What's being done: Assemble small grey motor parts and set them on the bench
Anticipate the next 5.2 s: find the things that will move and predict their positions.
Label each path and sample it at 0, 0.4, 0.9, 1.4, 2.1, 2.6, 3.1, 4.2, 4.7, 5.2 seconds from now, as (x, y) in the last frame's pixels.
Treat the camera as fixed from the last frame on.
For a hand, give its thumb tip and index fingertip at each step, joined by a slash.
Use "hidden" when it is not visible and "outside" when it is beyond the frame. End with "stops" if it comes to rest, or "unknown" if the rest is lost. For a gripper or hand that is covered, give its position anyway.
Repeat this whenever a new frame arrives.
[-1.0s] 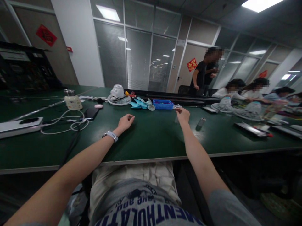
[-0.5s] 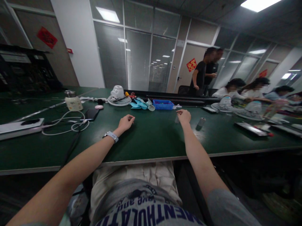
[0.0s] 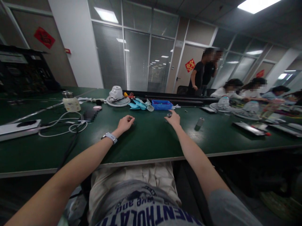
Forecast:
small grey metal cylinder: (169, 117) (139, 122) (139, 122) (140, 123) (179, 119) stops
left hand: (134, 119)/(133, 119) (139, 117)/(138, 118) (139, 119)/(138, 120) (135, 114)/(134, 113) (138, 124)/(136, 121) (134, 118)/(134, 119) (131, 116)/(130, 116) stops
right hand: (165, 117)/(169, 110) (134, 126)/(135, 114) (134, 126)/(136, 115) (133, 126)/(136, 115) (177, 118)/(184, 112) (150, 118)/(150, 111) (138, 127)/(136, 126) (182, 116)/(179, 113) stops

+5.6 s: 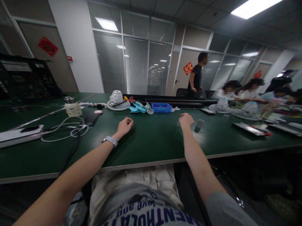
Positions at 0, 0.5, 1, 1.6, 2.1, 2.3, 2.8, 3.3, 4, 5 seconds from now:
small grey metal cylinder: (179, 122) (179, 122) (179, 122) (179, 122) (179, 122) (179, 122) (179, 122) (179, 119) (140, 124) (183, 121)
left hand: (132, 122)/(133, 122) (133, 122)/(133, 122) (133, 123)/(133, 122) (133, 123)/(134, 122) (133, 124)/(133, 122) (133, 124)/(133, 122) (133, 124)/(134, 122) (133, 123)/(134, 122) (139, 122)/(136, 117) (135, 122)/(132, 120)
right hand: (182, 117)/(181, 116) (181, 117)/(180, 116) (181, 117)/(180, 115) (181, 117)/(180, 116) (181, 117)/(179, 115) (181, 117)/(180, 114) (181, 117)/(179, 115) (176, 120)/(180, 114) (134, 128)/(136, 116) (182, 120)/(188, 116)

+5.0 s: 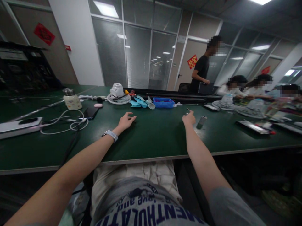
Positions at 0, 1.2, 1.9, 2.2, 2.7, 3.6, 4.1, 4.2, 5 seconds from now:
small grey metal cylinder: (186, 117) hidden hidden hidden hidden (186, 116) (140, 118) (140, 119) (149, 115)
left hand: (136, 117)/(133, 114) (129, 114)/(128, 114) (130, 114)/(128, 114) (130, 114)/(128, 114) (130, 114)/(129, 114) (130, 115)/(130, 115) (138, 115)/(137, 116) (139, 116)/(139, 116) (137, 122)/(137, 122)
right hand: (185, 116)/(191, 112) (186, 109)/(182, 105) (190, 113)/(187, 109) (190, 113)/(187, 109) (188, 111)/(187, 108) (183, 116)/(187, 111) (135, 121)/(137, 111) (136, 122)/(137, 111) (145, 116)/(150, 105)

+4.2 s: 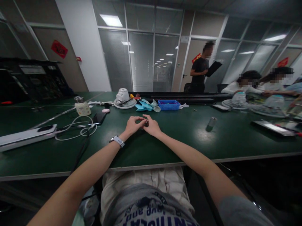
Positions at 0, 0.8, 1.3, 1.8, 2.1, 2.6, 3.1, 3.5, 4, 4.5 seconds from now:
small grey metal cylinder: (146, 124) (155, 118) (175, 119) (195, 119) (195, 119) hidden hidden hidden (185, 113) (147, 124)
tiny dark metal part: hidden hidden (143, 126) (143, 126) (140, 127) (191, 111) hidden hidden hidden hidden
left hand: (145, 120)/(145, 120) (143, 126)/(143, 126) (140, 120)/(138, 121) (137, 118)/(136, 119) (136, 117)/(136, 119) (137, 118)/(136, 120) (137, 119)/(137, 120) (138, 119)/(137, 120) (137, 120)/(138, 120) (146, 121)/(142, 117)
right hand: (142, 126)/(143, 115) (151, 119)/(155, 108) (193, 118)/(199, 113) (166, 113)/(168, 104) (142, 129)/(138, 128) (192, 111)/(190, 110) (197, 114)/(194, 112) (196, 114)/(196, 112) (181, 114)/(186, 109) (142, 127)/(144, 116)

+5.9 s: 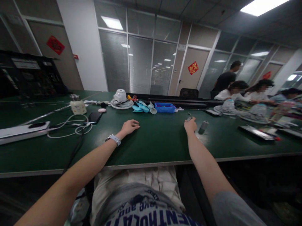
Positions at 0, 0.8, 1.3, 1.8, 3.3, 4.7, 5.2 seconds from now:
small grey metal cylinder: (188, 121) (186, 121) (186, 121) (186, 121) (187, 118) (142, 125) (140, 125)
tiny dark metal part: hidden hidden (135, 127) (152, 116) hidden hidden hidden
left hand: (139, 127)/(139, 124) (134, 118)/(134, 121) (134, 119)/(134, 121) (134, 119)/(134, 121) (136, 121)/(136, 122) (140, 121)/(140, 121) (139, 120)/(140, 119)
right hand: (185, 121)/(192, 118) (137, 132)/(134, 127) (137, 130)/(133, 128) (154, 118)/(151, 116) (186, 117)/(187, 114) (137, 129)/(138, 117) (136, 130)/(138, 117)

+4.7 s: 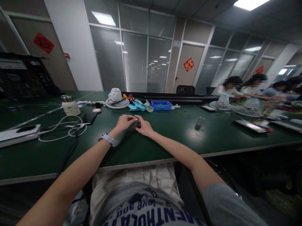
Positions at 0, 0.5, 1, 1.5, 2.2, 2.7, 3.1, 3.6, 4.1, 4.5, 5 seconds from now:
small grey metal cylinder: (138, 124) (137, 124) (137, 123) (178, 116) stops
tiny dark metal part: hidden hidden (132, 122) (135, 124) (132, 126) (132, 127) (154, 111) (180, 108) (179, 109) (178, 110) hidden
left hand: (137, 119)/(137, 120) (135, 119)/(136, 118) (132, 122)/(129, 120) (134, 124)/(132, 123) (127, 118)/(126, 117) (126, 118)/(126, 117) stops
right hand: (133, 128)/(134, 115) (132, 129)/(134, 116) (134, 128)/(137, 114) (177, 117)/(182, 112) (139, 122)/(136, 115) (136, 128)/(132, 127) (158, 114)/(152, 112) (183, 114)/(181, 109) (182, 113)/(179, 109) (181, 113)/(178, 111) (177, 116)/(183, 112)

